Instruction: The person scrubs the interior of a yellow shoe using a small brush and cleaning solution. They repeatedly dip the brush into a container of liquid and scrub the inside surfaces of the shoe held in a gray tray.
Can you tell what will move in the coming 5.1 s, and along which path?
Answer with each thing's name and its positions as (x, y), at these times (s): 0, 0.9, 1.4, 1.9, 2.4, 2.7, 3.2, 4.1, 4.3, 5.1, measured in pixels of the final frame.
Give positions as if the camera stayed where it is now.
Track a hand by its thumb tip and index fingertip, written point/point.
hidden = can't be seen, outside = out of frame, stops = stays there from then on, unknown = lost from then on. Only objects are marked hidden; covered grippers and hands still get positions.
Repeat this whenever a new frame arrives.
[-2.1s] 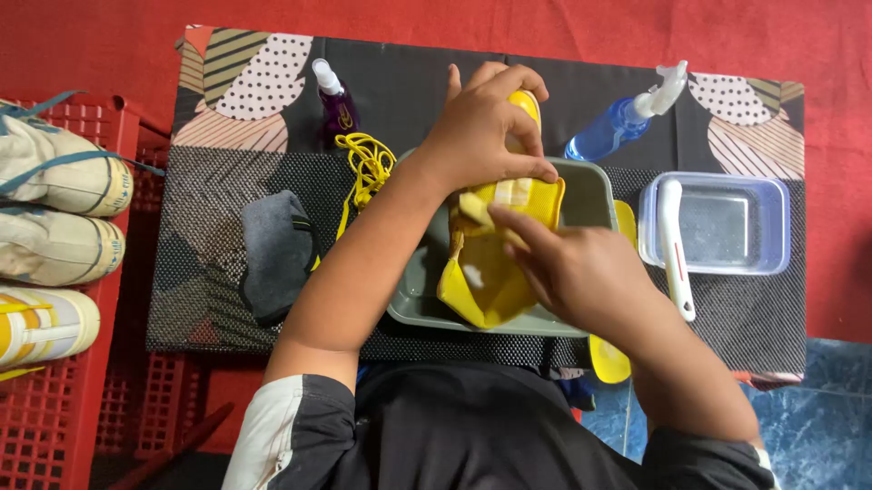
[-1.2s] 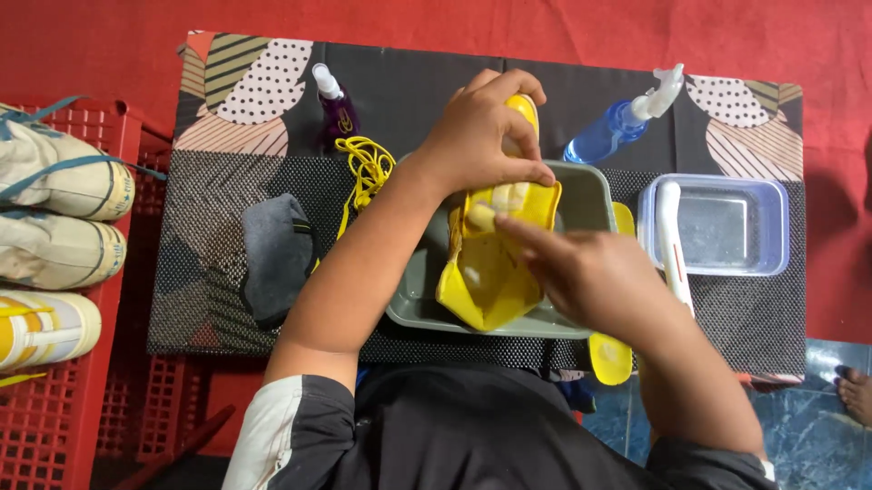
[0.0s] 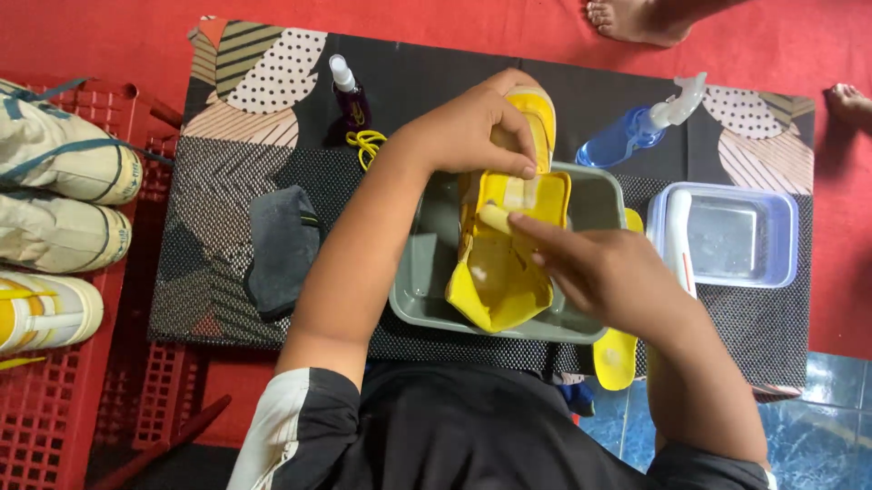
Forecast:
small pale yellow brush: (510, 225) (527, 208) (515, 221) (509, 226) (504, 230) (516, 221) (525, 198) (529, 194) (517, 219) (550, 190)
right hand: (542, 270)/(515, 223) (548, 247)/(535, 207) (547, 265)/(528, 219) (537, 261)/(515, 219) (534, 270)/(513, 225) (546, 257)/(528, 219) (543, 238)/(527, 193) (549, 226)/(537, 183) (547, 252)/(529, 218) (579, 226)/(564, 177)

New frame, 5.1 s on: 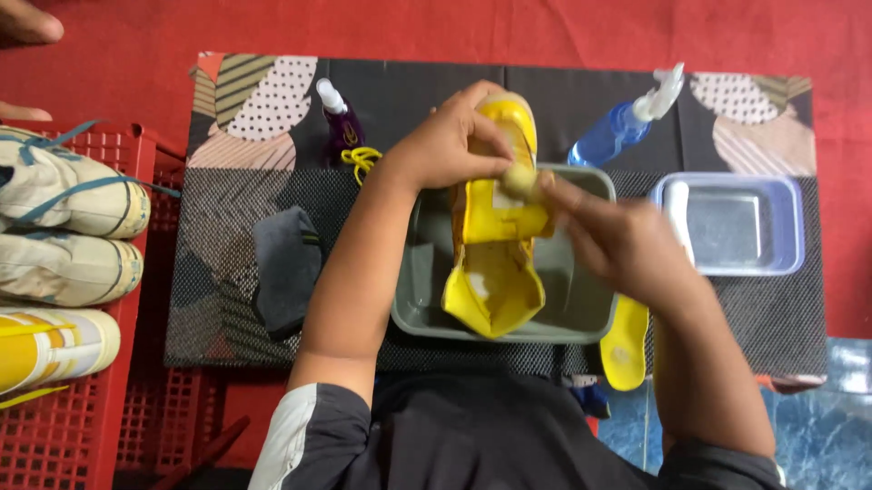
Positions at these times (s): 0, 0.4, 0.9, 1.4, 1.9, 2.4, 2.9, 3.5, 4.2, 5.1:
small pale yellow brush: (535, 191) (518, 234) (555, 189) (564, 209) (692, 226) (725, 257) (727, 255) (722, 257) (711, 255) (715, 271)
left hand: (506, 172)/(507, 158) (513, 179)/(509, 163) (510, 178)/(510, 161) (502, 227)/(486, 174) (488, 223)/(495, 200) (491, 225)/(520, 197) (546, 244)/(518, 199) (535, 239)/(522, 192) (533, 240)/(537, 202) (530, 235)/(528, 190)
right hand: (567, 224)/(547, 177) (558, 268)/(530, 230) (583, 224)/(567, 177) (577, 242)/(573, 195) (698, 259)/(697, 242) (724, 262)/(736, 265) (724, 272)/(736, 261) (719, 278)/(736, 267) (713, 271)/(719, 259) (703, 294)/(729, 278)

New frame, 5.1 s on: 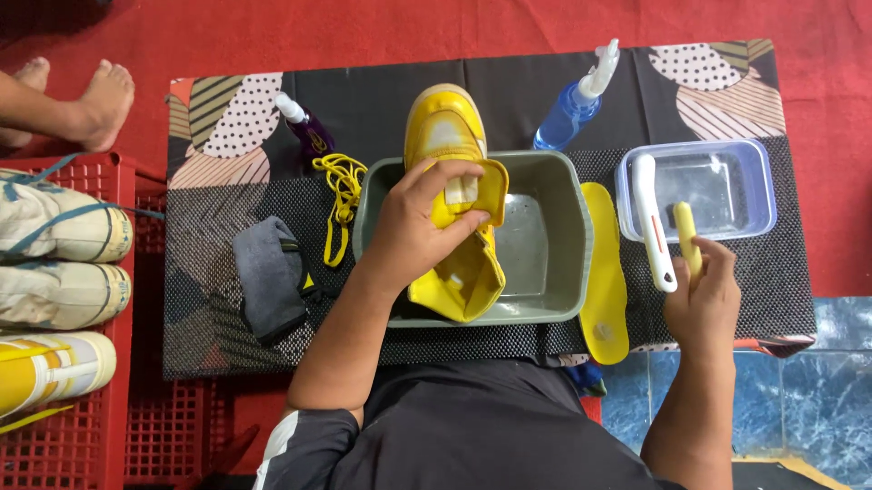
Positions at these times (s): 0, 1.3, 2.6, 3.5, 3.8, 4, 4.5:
small pale yellow brush: (688, 237) (692, 235) (588, 228) (501, 214) (491, 218) (496, 243) (497, 243)
left hand: (485, 217)/(476, 172) (485, 219)/(450, 161) (484, 217)/(450, 161) (444, 175)/(451, 157) stops
right hand: (679, 261)/(702, 242) (674, 264)/(700, 238) (601, 255)/(612, 228) (531, 243)/(515, 214) (519, 249)/(503, 219) (533, 275)/(506, 241) (524, 270)/(509, 238)

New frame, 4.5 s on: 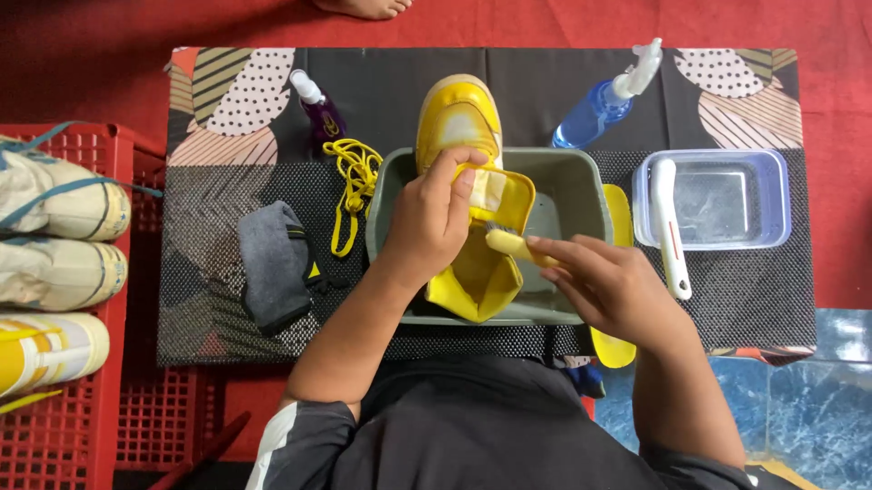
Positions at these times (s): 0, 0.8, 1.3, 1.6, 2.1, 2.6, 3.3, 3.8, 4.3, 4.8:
yellow unlaced high-top shoe: (474, 200) (470, 198) (472, 199) (469, 199) (472, 198) (464, 198) stops
small pale yellow brush: (519, 248) (516, 257) (525, 233) (512, 221) (519, 224) (514, 209) (511, 243) (500, 241) (522, 212) (526, 203)
left hand: (467, 172)/(477, 157) (464, 172)/(472, 159) (465, 173)/(474, 158) (465, 175)/(472, 161) (467, 174)/(475, 161) (476, 186)/(464, 167) (455, 196)/(445, 192) (459, 228)/(464, 201) (451, 226)/(460, 194) (455, 229)/(463, 191)
right hand: (545, 277)/(533, 243) (549, 279)/(530, 252) (549, 258)/(539, 227) (532, 251)/(526, 219) (540, 256)/(530, 223) (533, 242)/(530, 205) (537, 268)/(523, 235) (520, 269)/(513, 233) (534, 241)/(533, 203) (534, 228)/(534, 194)

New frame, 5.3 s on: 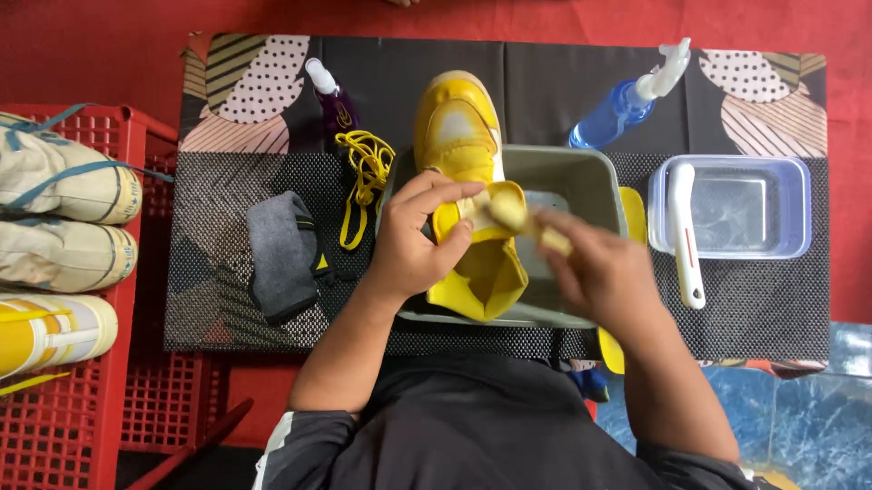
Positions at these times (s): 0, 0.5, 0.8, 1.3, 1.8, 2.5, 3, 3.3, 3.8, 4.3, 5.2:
small pale yellow brush: (529, 223) (522, 223) (520, 223) (512, 244) (537, 238) (525, 206) (534, 249) (518, 219) (541, 243) (532, 208) (531, 216)
left hand: (465, 224)/(477, 189) (463, 226)/(476, 196) (463, 226)/(474, 193) (461, 218)/(472, 188) (458, 210)/(471, 182) (462, 208)/(477, 171) (462, 213)/(491, 201) (459, 207)/(486, 184) (467, 192)/(486, 189) (497, 184)/(484, 188) (493, 187)/(487, 192)
right hand: (546, 252)/(543, 212) (536, 252)/(535, 212) (535, 251)/(534, 213) (538, 274)/(524, 236) (561, 265)/(551, 233) (550, 230)/(540, 189) (567, 270)/(548, 242) (549, 243)/(538, 216) (568, 260)/(560, 237) (559, 227)/(549, 194) (561, 233)/(555, 209)

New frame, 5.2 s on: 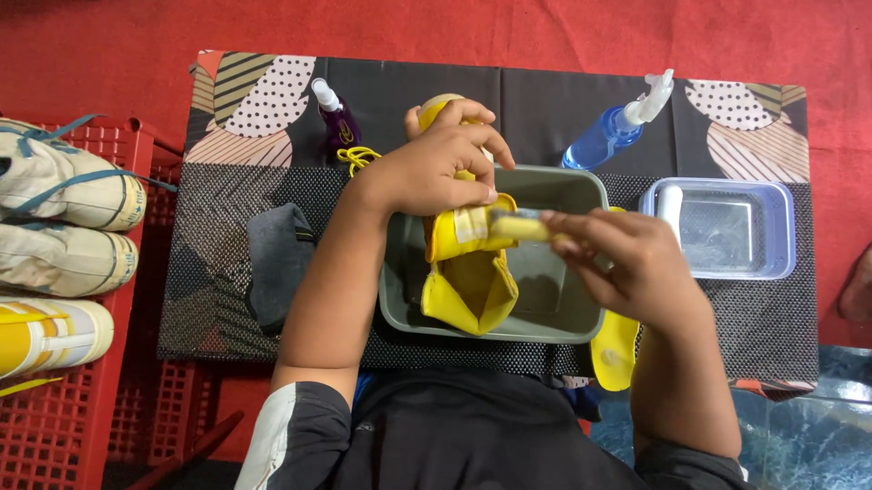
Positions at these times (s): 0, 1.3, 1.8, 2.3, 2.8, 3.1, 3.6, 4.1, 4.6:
small pale yellow brush: (527, 229) (514, 237) (511, 242) (527, 217) (516, 228) (536, 223) (524, 230) (531, 213) (538, 233)
left hand: (492, 201)/(485, 206) (486, 200)/(479, 198) (490, 199)/(486, 197) (489, 196)/(480, 200) (482, 180)/(477, 183) (482, 184)/(473, 186) stops
right hand: (556, 246)/(550, 223) (541, 258)/(527, 229) (541, 263)/(525, 236) (555, 236)/(540, 207) (539, 246)/(527, 220) (565, 243)/(555, 218) (555, 248)/(545, 224) (556, 234)/(547, 205) (565, 252)/(555, 228)

